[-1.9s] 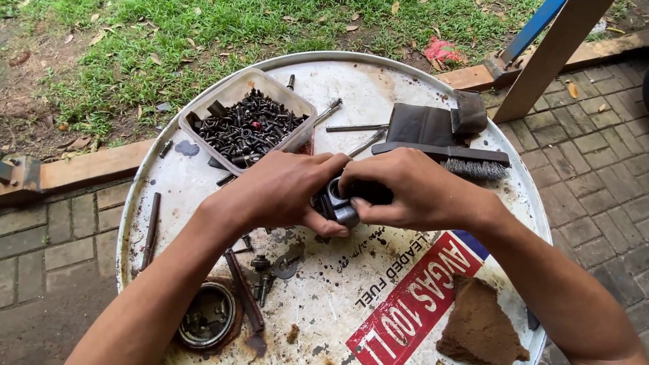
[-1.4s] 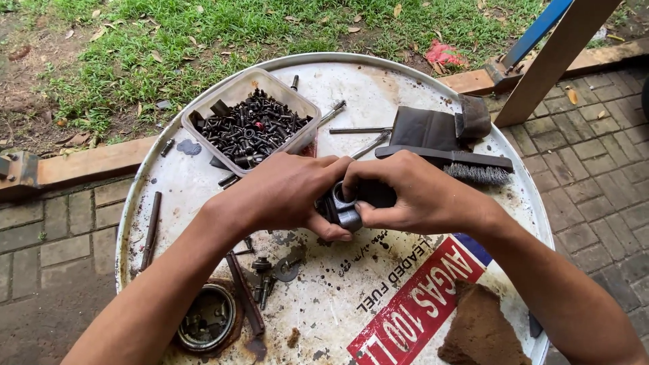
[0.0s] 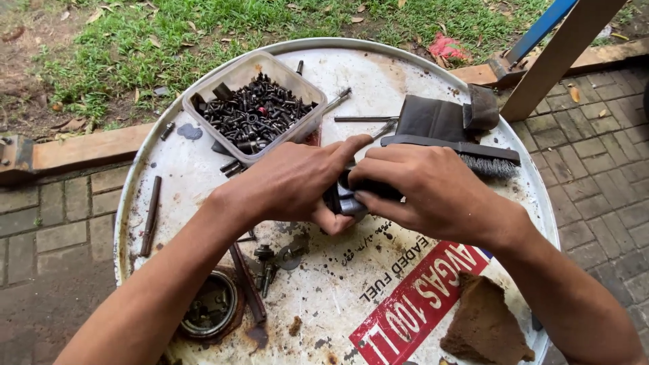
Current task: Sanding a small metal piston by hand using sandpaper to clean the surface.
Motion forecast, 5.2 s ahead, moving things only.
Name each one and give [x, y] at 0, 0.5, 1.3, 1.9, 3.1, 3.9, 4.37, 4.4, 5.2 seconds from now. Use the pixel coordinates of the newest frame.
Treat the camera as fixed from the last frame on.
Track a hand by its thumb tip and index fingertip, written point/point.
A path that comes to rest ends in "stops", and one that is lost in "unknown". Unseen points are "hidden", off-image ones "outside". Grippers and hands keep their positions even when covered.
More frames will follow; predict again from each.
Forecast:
small folded piece of dark sandpaper: [376, 190] [373, 191] [397, 161] [383, 172] [387, 181] [373, 192] [378, 187] stops
left hand: [346, 220]/[368, 141] [343, 225]/[369, 144] [352, 227]/[356, 160] [346, 212]/[367, 148] [345, 224]/[369, 153] [353, 231]/[342, 173] [349, 228]/[345, 173] [347, 224]/[345, 173] [347, 225]/[351, 168]
right hand: [359, 203]/[353, 183] [357, 199]/[353, 187] [379, 168]/[367, 155] [371, 188]/[363, 179] [373, 192]/[368, 180] [358, 195]/[350, 183] [371, 198]/[353, 187] [374, 197]/[354, 186] [364, 196]/[351, 185]

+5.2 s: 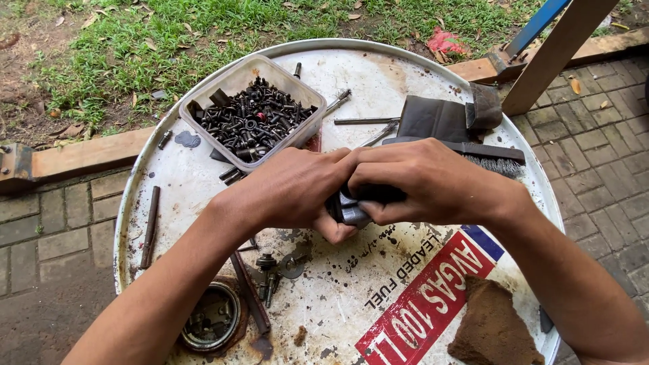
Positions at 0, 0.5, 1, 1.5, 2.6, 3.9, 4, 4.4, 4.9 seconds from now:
left hand: [350, 231]/[353, 173] [348, 235]/[348, 177] [352, 232]/[351, 177] [352, 238]/[348, 177] [346, 231]/[352, 177] [344, 229]/[364, 163] [346, 230]/[364, 167] [346, 230]/[366, 161] [345, 229]/[349, 179]

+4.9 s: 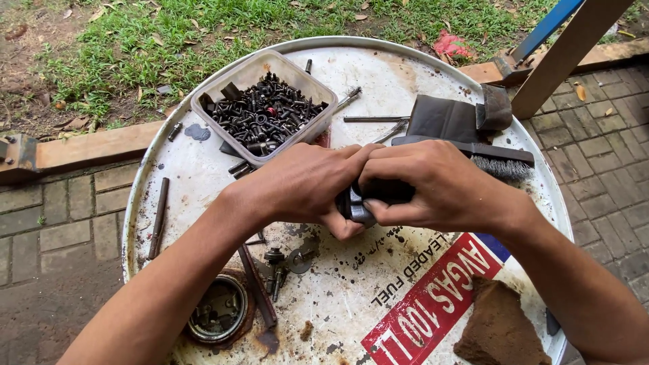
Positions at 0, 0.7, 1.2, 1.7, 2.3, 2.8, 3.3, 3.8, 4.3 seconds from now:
small folded piece of dark sandpaper: [387, 191] [386, 190] [395, 185] [401, 187] [396, 189] [388, 190] [397, 190] [402, 174] [393, 194]
left hand: [355, 226]/[360, 177] [353, 226]/[360, 177] [360, 233]/[353, 184] [359, 228]/[367, 172] [356, 231]/[362, 177] [355, 231]/[366, 173] [355, 233]/[368, 169] [358, 238]/[376, 155] [363, 241]/[348, 182]
right hand: [369, 207]/[356, 191] [370, 209]/[365, 196] [381, 206]/[367, 192] [382, 201]/[366, 192] [376, 203]/[368, 194] [363, 210]/[363, 193] [379, 206]/[368, 197] [386, 197]/[381, 172] [384, 210]/[383, 194]

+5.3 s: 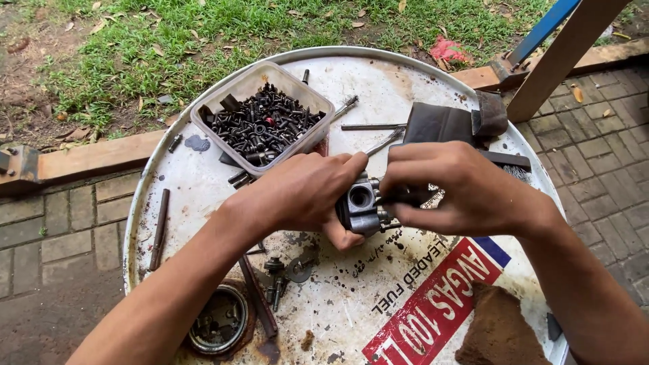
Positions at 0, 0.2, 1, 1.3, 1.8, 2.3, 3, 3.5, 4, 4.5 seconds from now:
small folded piece of dark sandpaper: [406, 195] [398, 200] [377, 203] [367, 206] [386, 195] [371, 200] [401, 187] [393, 198] [382, 209] [375, 217]
left hand: [362, 250]/[344, 187] [370, 256]/[342, 186] [373, 257]/[345, 187] [370, 249]/[348, 186] [370, 251]/[348, 185] [367, 257]/[359, 177] [367, 253]/[359, 187] [375, 252]/[360, 188] [369, 251]/[365, 189] [362, 248]/[364, 184]
right hand: [391, 207]/[392, 202] [384, 207]/[379, 195] [372, 216]/[378, 197] [360, 217]/[359, 196] [379, 211]/[392, 191] [365, 218]/[357, 177] [387, 196]/[385, 188] [391, 208]/[371, 184] [381, 207]/[366, 203] [373, 214]/[363, 212]

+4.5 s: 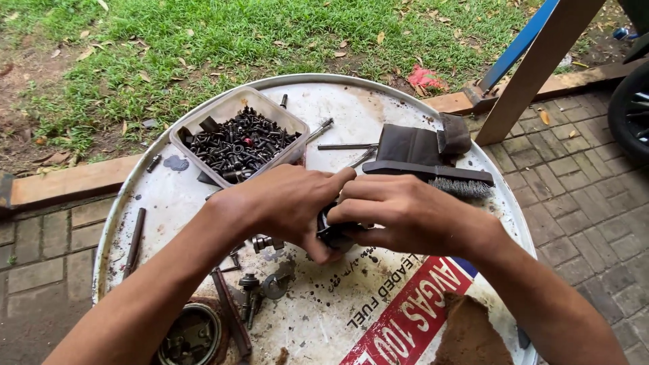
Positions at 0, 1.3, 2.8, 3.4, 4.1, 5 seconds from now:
left hand: [333, 260]/[335, 199] [333, 257]/[346, 179] [324, 265]/[353, 164] [326, 261]/[351, 169] [330, 266]/[353, 166] [328, 273]/[354, 166]
right hand: [341, 226]/[330, 223] [351, 227]/[335, 205] [346, 231]/[336, 216] [357, 227]/[343, 220] stops

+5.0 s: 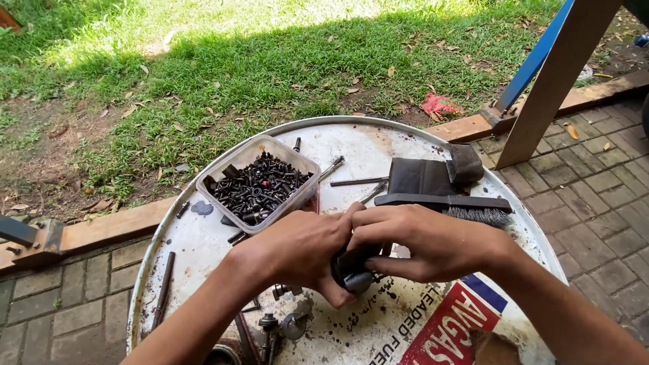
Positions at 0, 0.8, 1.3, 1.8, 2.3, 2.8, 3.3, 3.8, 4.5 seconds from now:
small folded piece of dark sandpaper: [357, 259] [349, 261] [346, 262] [354, 260] [344, 263] [358, 264] [369, 253] [365, 255] [362, 262]
left hand: [343, 311]/[363, 202] [341, 304]/[353, 239] [342, 303]/[348, 242] [342, 304]/[351, 243] [342, 303]/[362, 218] [343, 310]/[360, 225] [345, 306]/[363, 211] [344, 305]/[355, 233] [338, 306]/[359, 228]
right hand: [363, 266]/[350, 260] [353, 268]/[348, 261] [354, 270]/[346, 262] [360, 267]/[348, 262] [348, 275]/[344, 261] [363, 268]/[348, 262] [364, 266]/[360, 255] [363, 270]/[355, 253] [359, 274]/[355, 262]

